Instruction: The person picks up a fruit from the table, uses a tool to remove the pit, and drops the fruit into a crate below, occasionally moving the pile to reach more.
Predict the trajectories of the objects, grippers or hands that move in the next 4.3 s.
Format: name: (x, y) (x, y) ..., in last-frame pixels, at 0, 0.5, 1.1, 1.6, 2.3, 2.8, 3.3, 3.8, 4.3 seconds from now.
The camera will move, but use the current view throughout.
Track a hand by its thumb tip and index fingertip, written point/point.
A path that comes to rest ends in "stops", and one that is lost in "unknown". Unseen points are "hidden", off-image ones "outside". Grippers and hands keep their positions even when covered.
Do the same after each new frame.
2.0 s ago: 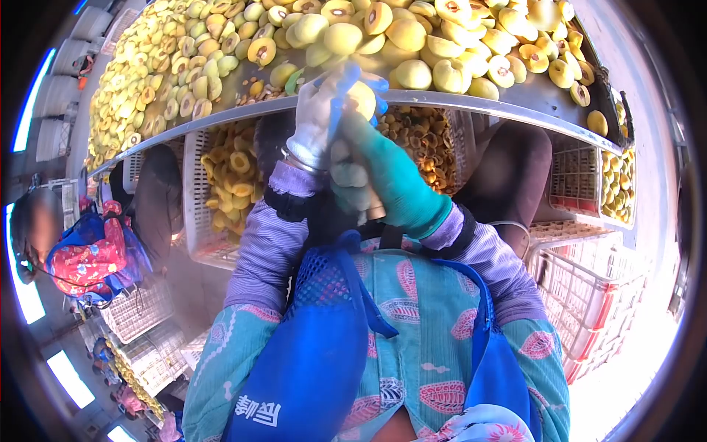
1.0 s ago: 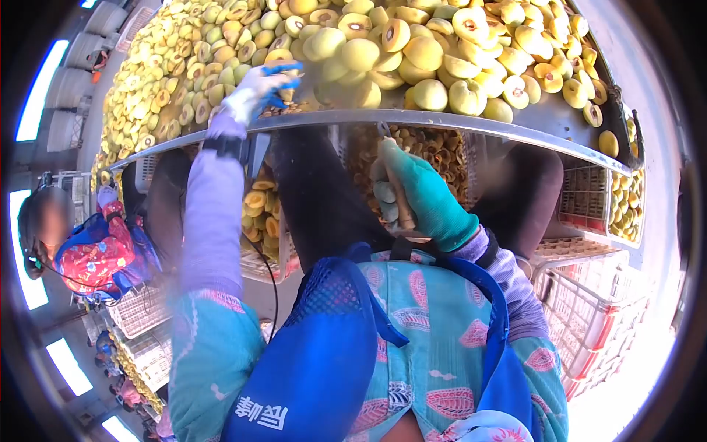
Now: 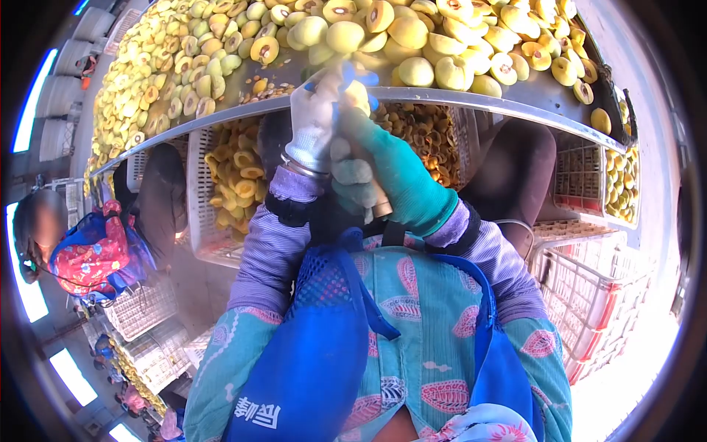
wooden-handled pitting tool: (373, 188) (398, 177) (352, 88) (360, 97) (363, 108) (387, 93) (378, 110) (369, 114) (372, 109)
yellow peach half: (309, 30) (309, 30) (331, 68) (357, 77) (363, 91) (349, 83) (370, 90) stops
left hand: (347, 64)/(365, 76) (257, 102)/(243, 95) (306, 50)/(340, 41) (345, 52)/(358, 50) (359, 62)/(369, 71) (338, 71)/(348, 64) (354, 80)/(368, 66) (364, 62)/(356, 67) (349, 60)/(360, 65)
right hand: (354, 110)/(339, 153) (386, 130)/(380, 157) (345, 95)/(345, 116) (351, 103)/(348, 118) (357, 107)/(345, 141) (378, 89)/(369, 113) (374, 111)/(363, 127) (363, 115)/(353, 138) (370, 106)/(357, 122)

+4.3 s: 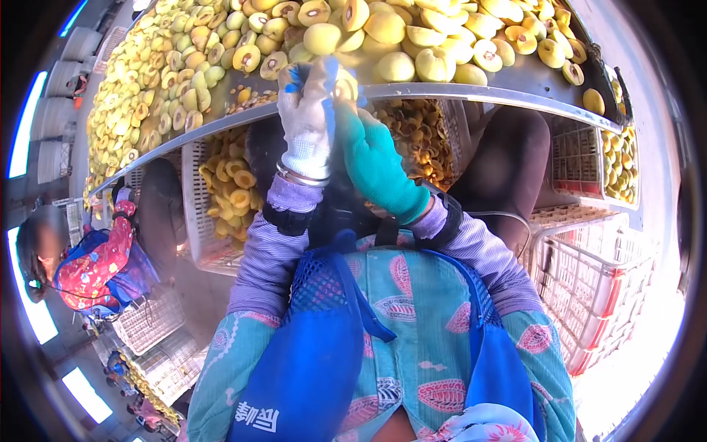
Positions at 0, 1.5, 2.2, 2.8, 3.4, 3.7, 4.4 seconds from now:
wooden-handled pitting tool: (347, 108) (355, 176) (371, 175) (312, 101) (325, 109) (347, 187) (353, 164)
yellow peach half: (345, 86) (356, 111) hidden hidden hidden hidden hidden
yellow peach half: (273, 65) (273, 65) (273, 65) (297, 89) (313, 99) (326, 108) (348, 102)
left hand: (319, 62)/(333, 66) (359, 76)/(381, 95) (254, 73)/(237, 75) (267, 66)/(304, 55) (293, 76)/(320, 66) (313, 80)/(329, 80) (355, 65)/(371, 95)
right hand: (343, 106)/(334, 124) (347, 121)/(333, 159) (359, 136)/(353, 165) (306, 103)/(324, 109) (326, 114)/(326, 141) (322, 125)/(323, 165) (346, 109)/(334, 147)

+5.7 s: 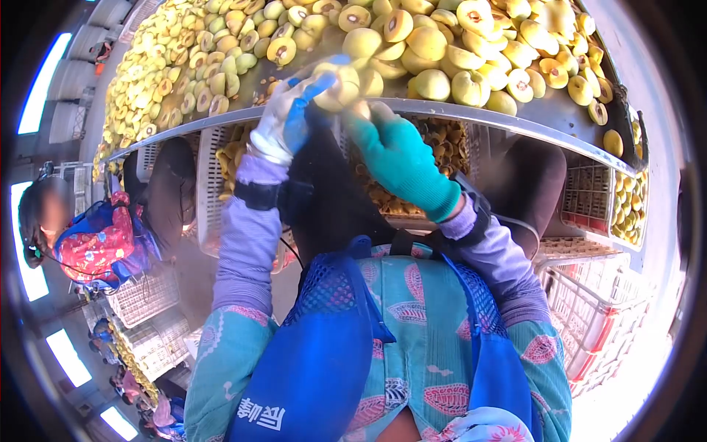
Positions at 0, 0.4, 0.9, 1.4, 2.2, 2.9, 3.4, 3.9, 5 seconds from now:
wooden-handled pitting tool: (359, 113) (360, 123) (368, 127) (370, 136) (388, 185) (381, 168) (411, 172) (360, 100) (382, 179)
yellow peach half: (336, 87) (353, 105) (367, 111) (373, 117) (383, 106) (368, 112) hidden hidden hidden
yellow peach half: (361, 43) (361, 43) (361, 43) (361, 43) (361, 43) (361, 43) (361, 43) (354, 75) (382, 110)
left hand: (338, 83)/(344, 65) (335, 74)/(368, 85) (357, 87)/(371, 78) (371, 80)/(382, 90) (385, 75)/(394, 97) (353, 93)/(361, 90) (358, 61)/(344, 62) (341, 57)/(364, 50) (376, 76)/(397, 93)
right hand: (356, 115)/(363, 127) (355, 123)/(356, 142) (365, 128)/(355, 158) (364, 131)/(353, 161) (386, 116)/(369, 148) (384, 129)/(375, 164) (405, 126)/(392, 151) (355, 106)/(371, 113) (377, 121)/(358, 161)

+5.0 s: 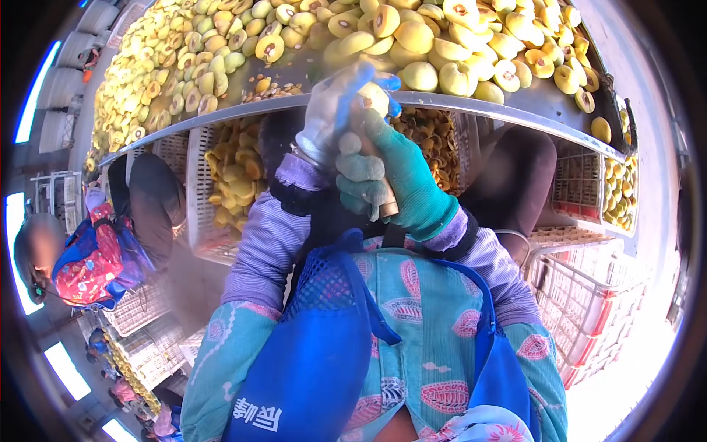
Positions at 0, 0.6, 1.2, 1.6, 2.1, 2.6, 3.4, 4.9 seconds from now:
wooden-handled pitting tool: (376, 166) (393, 179) (366, 97) (387, 83) (369, 112) (386, 170) (383, 162) (357, 113)
yellow peach half: hidden (354, 45) (353, 79) (348, 83) (365, 95) (364, 102) (262, 132) hidden
yellow peach half: hidden hidden hidden (344, 52) (344, 52) (344, 52) (344, 52) (353, 92)
left hand: (366, 66)/(386, 84) (286, 88)/(270, 71) (346, 59)/(360, 48) (351, 79)/(351, 63) (351, 75)/(363, 75) (359, 72)/(369, 78) (259, 107)/(284, 110) (329, 66)/(349, 64)
right hand: (369, 110)/(350, 149) (384, 133)/(378, 159) (360, 99)/(363, 120) (378, 85)/(373, 100) (364, 114)/(358, 142) (371, 117)/(360, 155) (380, 124)/(370, 154) (345, 128)/(360, 132)

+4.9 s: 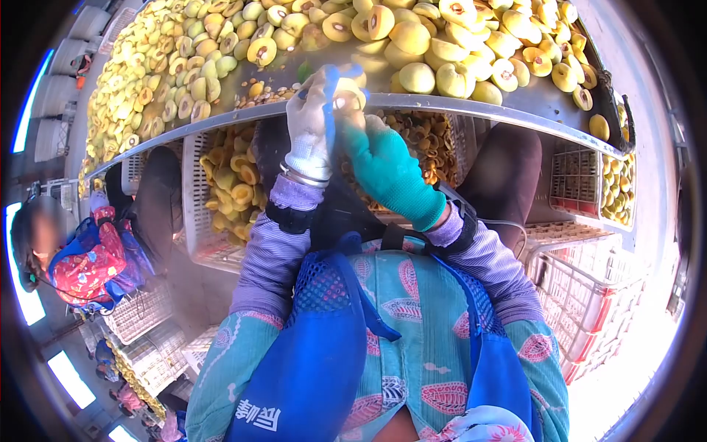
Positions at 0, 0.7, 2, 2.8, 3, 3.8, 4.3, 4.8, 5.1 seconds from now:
wooden-handled pitting tool: (353, 119) (362, 191) (398, 170) (362, 110) (365, 115) (377, 194) (384, 183) (393, 167) (405, 174)
yellow peach half: (348, 97) (368, 103) hidden hidden hidden hidden hidden hidden hidden
yellow peach half: hidden hidden (356, 79) (354, 91) (358, 93) (377, 105) (387, 107) (245, 162) hidden
left hand: (323, 71)/(343, 68) (359, 73)/(371, 77) (362, 79)/(333, 80) (328, 66)/(345, 63) (327, 66)/(347, 65) (370, 64)/(382, 80) (381, 68)/(392, 86) (245, 128)/(249, 135) (371, 69)/(343, 61)
right hand: (341, 136)/(356, 139) (362, 116)/(343, 153) (394, 129)/(380, 155) (353, 118)/(349, 134) (358, 114)/(349, 138) (375, 120)/(351, 169) (382, 118)/(369, 155) (390, 137)/(382, 163) (403, 122)/(390, 149)

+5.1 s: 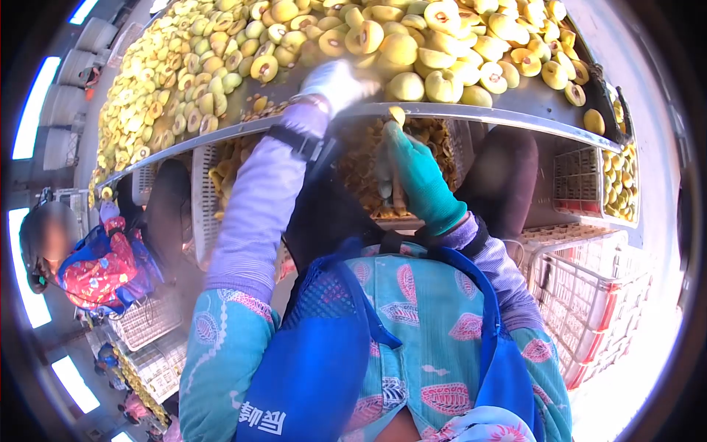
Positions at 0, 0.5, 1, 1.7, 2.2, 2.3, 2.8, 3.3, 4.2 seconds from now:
wooden-handled pitting tool: (395, 177) (364, 124) (354, 127) (367, 204) (371, 183) (364, 191) (387, 174) (371, 120) (360, 193)
yellow peach half: (367, 81) (349, 109) (349, 113) (356, 126) (363, 120) (357, 127) (252, 172) hidden hidden
orange-yellow peach half: hidden hidden hidden (331, 83) (331, 83) (331, 83) (331, 83) (333, 85) (354, 113)
left hand: (363, 81)/(338, 75) (329, 87)/(355, 93) (329, 93)/(350, 89) (351, 93)/(366, 104) (364, 84)/(384, 110) (359, 89)/(379, 112) (256, 133)/(262, 137) (326, 69)/(342, 67) (346, 79)/(368, 95)
right hand: (390, 128)/(381, 154) (361, 127)/(361, 143) (351, 134)/(341, 155) (354, 135)/(345, 175) (362, 126)/(349, 162) (355, 132)/(343, 168) (382, 144)/(376, 165) (363, 119)/(360, 142) (349, 125)/(334, 162)

